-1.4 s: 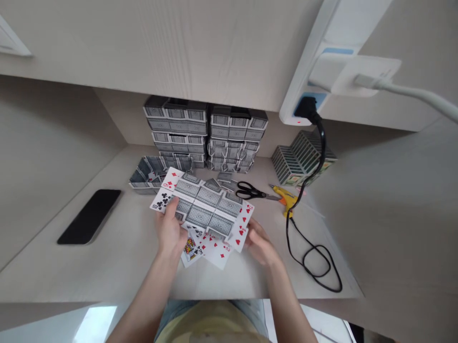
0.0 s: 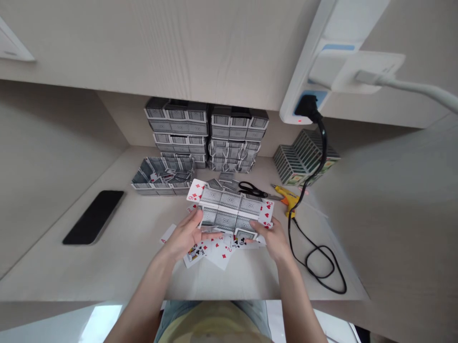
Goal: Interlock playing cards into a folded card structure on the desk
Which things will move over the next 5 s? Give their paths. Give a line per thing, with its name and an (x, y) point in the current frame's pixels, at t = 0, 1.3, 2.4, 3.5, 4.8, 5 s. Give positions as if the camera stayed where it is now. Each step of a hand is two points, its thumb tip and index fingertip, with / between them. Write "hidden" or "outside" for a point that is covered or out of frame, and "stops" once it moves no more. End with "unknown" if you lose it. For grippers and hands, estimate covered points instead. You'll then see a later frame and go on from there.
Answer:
large interlocked playing card panel: (230, 210) (236, 202) (231, 201) (235, 201) (235, 204) (233, 206)
left hand: (203, 212)/(213, 205) (209, 216)/(214, 204) (200, 205)/(215, 200) (217, 231)/(222, 212) (209, 218)/(215, 219) (209, 218)/(214, 217)
right hand: (252, 222)/(253, 215) (259, 210)/(261, 201) (232, 221)/(238, 207) (231, 223)/(237, 209) stops

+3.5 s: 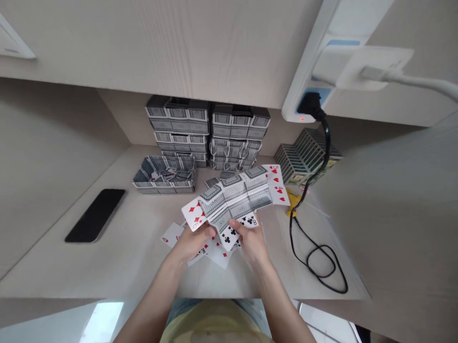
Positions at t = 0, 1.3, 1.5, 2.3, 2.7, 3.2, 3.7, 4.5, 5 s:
large interlocked playing card panel: (236, 200) (236, 203) (235, 204) (239, 201) (239, 201) (223, 208) (223, 212) (235, 205) (236, 206)
left hand: (218, 230)/(223, 211) (210, 216)/(216, 218) (210, 217)/(215, 216) (217, 221)/(215, 222) (218, 221)/(213, 227) (193, 222)/(196, 201) (191, 229)/(195, 220) (201, 209)/(199, 193) (201, 208)/(197, 196)
right hand: (232, 221)/(238, 208) (232, 222)/(238, 208) (230, 223)/(237, 209) (232, 219)/(237, 209) (231, 220)/(236, 210) (229, 231)/(226, 225) (229, 235)/(228, 225) (232, 228)/(233, 223) (229, 228)/(229, 222)

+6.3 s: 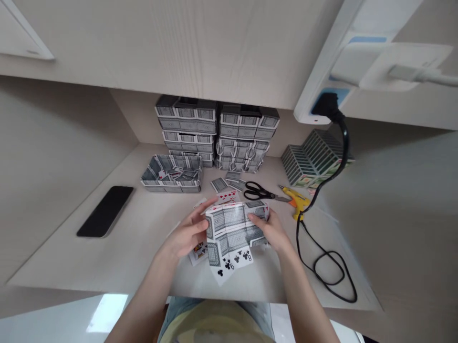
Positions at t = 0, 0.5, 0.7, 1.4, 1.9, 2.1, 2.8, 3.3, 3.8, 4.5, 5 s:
large interlocked playing card panel: (235, 233) (238, 232) (238, 231) (233, 226) (237, 209) (239, 212) (238, 215) (241, 209) (232, 203) (232, 196) (239, 206)
left hand: (211, 222)/(215, 200) (218, 220)/(224, 203) (218, 218)/(223, 203) (213, 206)/(217, 207) (213, 191)/(218, 196) (216, 195)/(222, 197) (216, 198)/(212, 210) (220, 198)/(220, 208) (210, 193)/(211, 202) (206, 193)/(210, 202) (203, 190)/(214, 188)
right hand: (251, 215)/(251, 210) (253, 215)/(255, 211) (253, 216)/(255, 211) (255, 215)/(256, 211) (255, 201)/(255, 196) (255, 206)/(255, 201) (253, 208)/(252, 202) (256, 205)/(257, 200) (257, 205)/(256, 198) (254, 200)/(251, 201) (261, 206)/(263, 201)

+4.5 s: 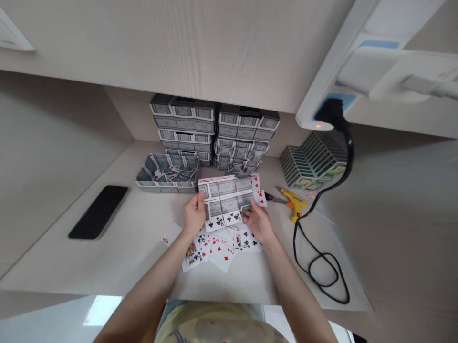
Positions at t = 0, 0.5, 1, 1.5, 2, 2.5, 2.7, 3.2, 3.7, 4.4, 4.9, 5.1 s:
large interlocked playing card panel: (229, 198) (237, 208) (232, 223) (193, 199) (161, 229) (204, 236) (206, 237) (203, 247) stops
king of clubs card: (191, 252) (191, 252) (191, 252) (191, 252) (221, 229) (242, 212) (239, 206) (235, 205) (235, 208) (239, 205) (247, 202) (238, 207)
folded gray-backed card: (217, 185) (217, 185) (217, 185) (217, 185) (217, 185) (217, 185) (217, 185) (216, 186) (222, 176) (210, 201) (211, 203) (213, 204)
loose face-up playing cards: (224, 246) (224, 246) (224, 246) (224, 246) (230, 229) (248, 227) (247, 226) (245, 230) stops
left hand: (203, 195)/(207, 203) (200, 192)/(211, 189) (222, 216)/(228, 209) (183, 195)/(184, 189) (152, 222)/(151, 215) (187, 231)/(188, 219) (186, 226)/(188, 213) (219, 189)/(221, 188) (224, 182)/(223, 181) (213, 200)/(211, 192) (213, 198)/(213, 194) (215, 199)/(215, 195)
right hand: (252, 203)/(248, 203) (258, 208)/(260, 203) (249, 215)/(250, 201) (232, 213)/(228, 208) (188, 252)/(185, 246) (235, 216)/(232, 203) (238, 220)/(246, 198) (241, 218)/(244, 202) (235, 215)/(236, 200) (242, 214)/(249, 197) (253, 205)/(251, 206) (244, 209)/(244, 210)

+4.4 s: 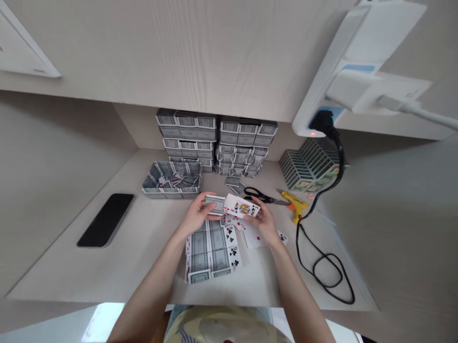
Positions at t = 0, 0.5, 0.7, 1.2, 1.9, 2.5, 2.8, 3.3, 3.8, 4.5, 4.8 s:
king of clubs card: (242, 208) (250, 205) (241, 210) (244, 209) (235, 222) (227, 216) (225, 214) (223, 210) (221, 206) stops
folded gray-backed card: (215, 205) (216, 207) (217, 208) (217, 207) (221, 219) (216, 215) (214, 214) (212, 211) (210, 207) stops
folded gray-backed card: (233, 182) (233, 182) (233, 182) (233, 182) (233, 182) (233, 182) (231, 183) (226, 186) (238, 197) (239, 205) (236, 208)
left hand: (217, 204)/(215, 197) (217, 202)/(217, 198) (219, 203)/(219, 199) (218, 204)/(218, 200) (228, 215)/(224, 210) (226, 214)/(221, 206) (223, 211)/(219, 203) (213, 202)/(215, 200) (211, 198)/(212, 198) (215, 202)/(210, 198) (218, 205)/(211, 201)
right hand: (246, 216)/(252, 200) (255, 207)/(254, 209) (248, 212)/(247, 213) (249, 211)/(248, 213) (241, 221)/(243, 226) (237, 201)/(237, 203) (231, 189)/(230, 180) (228, 194)/(228, 185) (241, 208)/(239, 194) (243, 216)/(244, 200) (242, 218)/(241, 202)

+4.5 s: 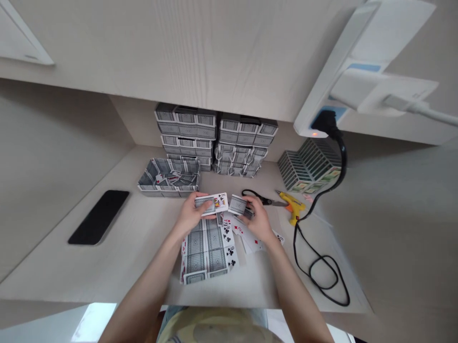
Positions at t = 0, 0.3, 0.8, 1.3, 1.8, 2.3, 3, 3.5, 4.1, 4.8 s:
folded gray-backed card: (205, 205) (207, 207) (207, 212) (213, 219) (209, 208) (204, 205) (203, 203) (204, 204) (207, 208) (209, 211)
folded gray-backed card: (238, 205) (235, 208) (235, 213) (230, 221) (228, 203) (223, 199) (221, 197) (223, 198) (227, 203) (229, 210)
folded gray-backed card: (248, 213) (246, 216) (245, 221) (245, 217) (245, 214) (246, 219) (240, 207) (252, 203) (248, 200) (249, 211)
left hand: (213, 202)/(208, 197) (215, 204)/(209, 200) (217, 209)/(215, 203) (219, 209)/(218, 211) (216, 204)/(214, 199) (213, 200)/(208, 196) (211, 198)/(207, 195) (211, 199)/(208, 196) (216, 204)/(213, 200) (217, 207)/(214, 203)
right hand: (241, 216)/(242, 200) (240, 218)/(239, 202) (233, 224)/(234, 203) (228, 234)/(227, 210) (236, 226)/(247, 194) (236, 228)/(239, 208) (237, 216)/(241, 201) (255, 203)/(250, 198) (248, 205)/(246, 204) (246, 214)/(247, 225)

